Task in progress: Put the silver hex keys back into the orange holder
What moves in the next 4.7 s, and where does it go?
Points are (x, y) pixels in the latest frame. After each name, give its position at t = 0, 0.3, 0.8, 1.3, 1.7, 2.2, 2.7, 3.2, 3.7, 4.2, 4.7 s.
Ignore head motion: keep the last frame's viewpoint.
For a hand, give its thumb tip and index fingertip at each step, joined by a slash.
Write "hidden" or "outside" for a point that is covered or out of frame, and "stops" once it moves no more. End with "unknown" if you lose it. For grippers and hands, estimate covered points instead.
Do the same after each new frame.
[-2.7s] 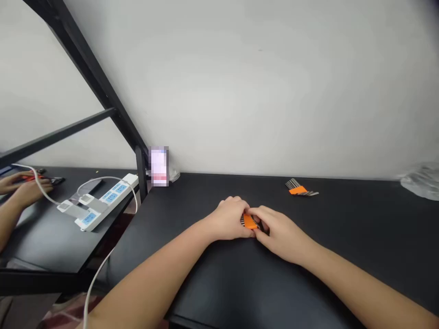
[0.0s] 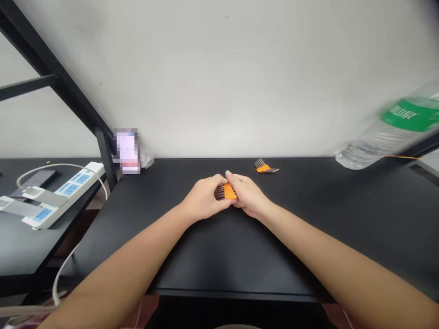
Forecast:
orange hex key holder: (230, 192) (227, 189) (223, 186) (224, 187) (222, 190) (217, 180) (217, 180) (221, 182) (224, 183) (228, 184) hidden
bunch of silver hex keys: (222, 192) (234, 189) (242, 186) (250, 191) (251, 191) (249, 194) (248, 196) (247, 197) (237, 198) (247, 196) (247, 196)
left hand: (233, 201)/(231, 188) (230, 200)/(230, 183) (220, 194)/(224, 186) (222, 196)/(227, 192) (226, 197)/(231, 189) (242, 207)/(245, 190) (239, 207)/(241, 202) (229, 194)/(228, 198) (228, 193)/(229, 197) (223, 189)/(228, 187) (231, 192)/(227, 187)
right hand: (226, 171)/(226, 187) (231, 169)/(232, 184) (237, 168)/(250, 180) (245, 171)/(252, 179) (267, 187)/(260, 183) (259, 188)/(246, 183) (254, 189)/(243, 187) (260, 199)/(258, 196) (239, 194)/(231, 194) (262, 183)/(260, 184) (257, 181)/(251, 183)

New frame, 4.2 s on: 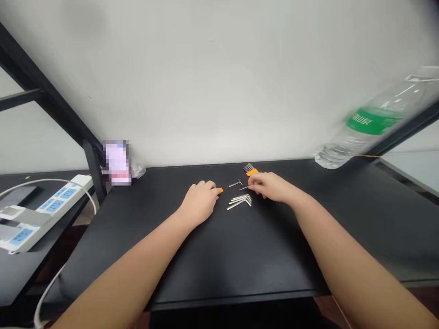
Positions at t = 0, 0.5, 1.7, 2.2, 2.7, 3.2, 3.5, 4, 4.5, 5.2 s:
orange hex key holder: (220, 190) hidden hidden (209, 189) (209, 189) (209, 189) (209, 191) (209, 190) (208, 183) (211, 184)
bunch of silver hex keys: (240, 201) (240, 201) (240, 201) (240, 201) (240, 201) (240, 201) (238, 201) (231, 193) stops
largest silver hex key: hidden hidden hidden hidden hidden hidden hidden hidden (230, 200) (225, 187)
left hand: (216, 196)/(220, 193) (223, 197)/(219, 193) (221, 199)/(220, 192) (212, 195)/(212, 189) (212, 194)/(212, 189) (212, 195)/(212, 186) (213, 196)/(209, 187) (213, 196)/(208, 186) (209, 187)/(210, 177) (213, 186)/(210, 179)
right hand: (251, 187)/(250, 188) (248, 185)/(242, 187) (253, 190)/(250, 193) (255, 192)/(254, 194) (256, 192)/(258, 195) (252, 188)/(247, 190) (246, 193)/(243, 196) (240, 195)/(238, 194) (243, 199)/(243, 201) (238, 187)/(233, 190)

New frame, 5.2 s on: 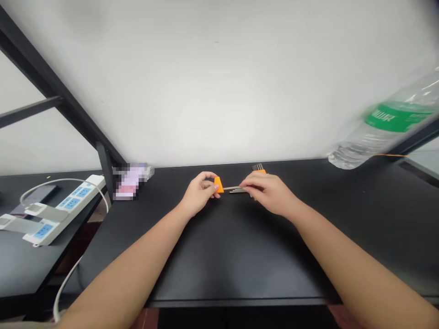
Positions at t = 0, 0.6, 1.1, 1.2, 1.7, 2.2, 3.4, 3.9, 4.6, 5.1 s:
orange hex key holder: (218, 185) (223, 187) (228, 193) (228, 195) (222, 194) (222, 193) (221, 191) (223, 192) (226, 194) (231, 195)
largest silver hex key: (232, 187) (236, 191) (235, 202) (234, 205) (227, 201) (228, 201) (229, 197) (231, 199) (234, 203) (239, 203)
left hand: (220, 186)/(217, 179) (226, 188)/(220, 182) (232, 205)/(234, 185) (231, 207)/(234, 185) (222, 200)/(227, 185) (225, 202)/(228, 187) (226, 199)/(226, 188) (228, 201)/(228, 188) (231, 204)/(232, 191) (232, 205)/(232, 189)
right hand: (246, 187)/(241, 191) (244, 190)/(242, 191) (230, 200)/(229, 197) (230, 200)/(229, 199) (251, 192)/(247, 194) (253, 196)/(251, 198) (247, 189)/(243, 194) (246, 191)/(242, 195) (244, 197)/(240, 186) unknown

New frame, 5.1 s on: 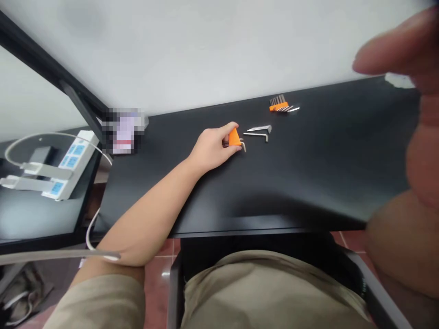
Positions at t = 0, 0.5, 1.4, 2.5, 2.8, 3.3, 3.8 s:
medium silver hex key: (257, 134) (257, 134) (240, 137) (236, 142) hidden hidden hidden
medium silver hex key: hidden hidden hidden (249, 127) (251, 132) (252, 131) (241, 134)

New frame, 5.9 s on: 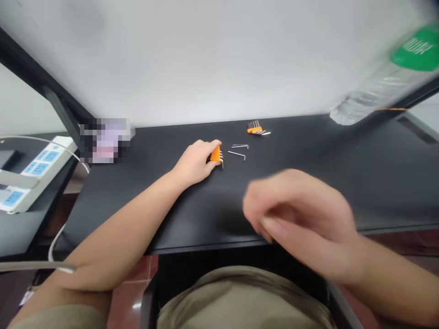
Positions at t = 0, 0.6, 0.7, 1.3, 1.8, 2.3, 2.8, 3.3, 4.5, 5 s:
small silver hex key: (237, 154) (232, 152) (227, 148) (225, 150) (224, 154) hidden hidden hidden hidden hidden
left hand: (218, 161)/(222, 144) (215, 160)/(218, 143) (217, 161)/(219, 145) (219, 162)/(220, 147) (221, 164)/(222, 156) (222, 162)/(224, 149) (222, 164)/(223, 150) (224, 163)/(223, 151) (225, 161)/(225, 144) (223, 162)/(225, 145)
right hand: (252, 199)/(240, 196) (241, 160)/(242, 160) (238, 158)/(238, 158) (237, 151)/(234, 155) (231, 155)/(225, 158) (240, 149)/(236, 148) (246, 152)/(247, 154) (237, 151)/(234, 155) (241, 142)/(238, 141) (240, 154)/(239, 154)

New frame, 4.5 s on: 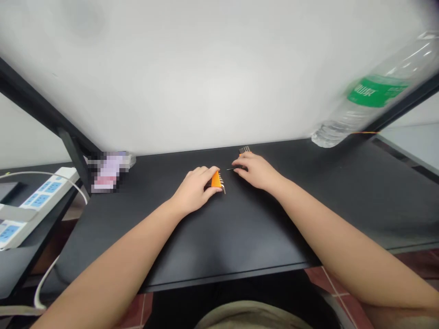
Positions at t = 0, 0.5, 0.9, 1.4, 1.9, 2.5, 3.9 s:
orange hex key holder: (216, 180) (215, 182) (216, 182) (218, 186) (205, 175) (191, 163) (191, 163)
hex key set in orange holder: (245, 150) (245, 150) (245, 150) (245, 150) (247, 154) (219, 175) (217, 181)
largest silver hex key: (224, 189) (222, 190) (223, 190) (223, 195) (211, 182) hidden hidden
smallest silver hex key: (230, 169) (224, 172) (223, 175) (222, 178) hidden hidden hidden
left hand: (221, 189)/(220, 173) (220, 190)/(220, 173) (220, 190)/(220, 174) (221, 193)/(224, 179) (206, 180)/(207, 165) (218, 187)/(217, 172) (225, 188)/(219, 184)
right hand: (236, 170)/(232, 169) (235, 181)/(234, 181) (233, 177)/(232, 181) (230, 180)/(224, 185) (251, 159)/(249, 151) (226, 175)/(226, 176) (221, 164)/(226, 178)

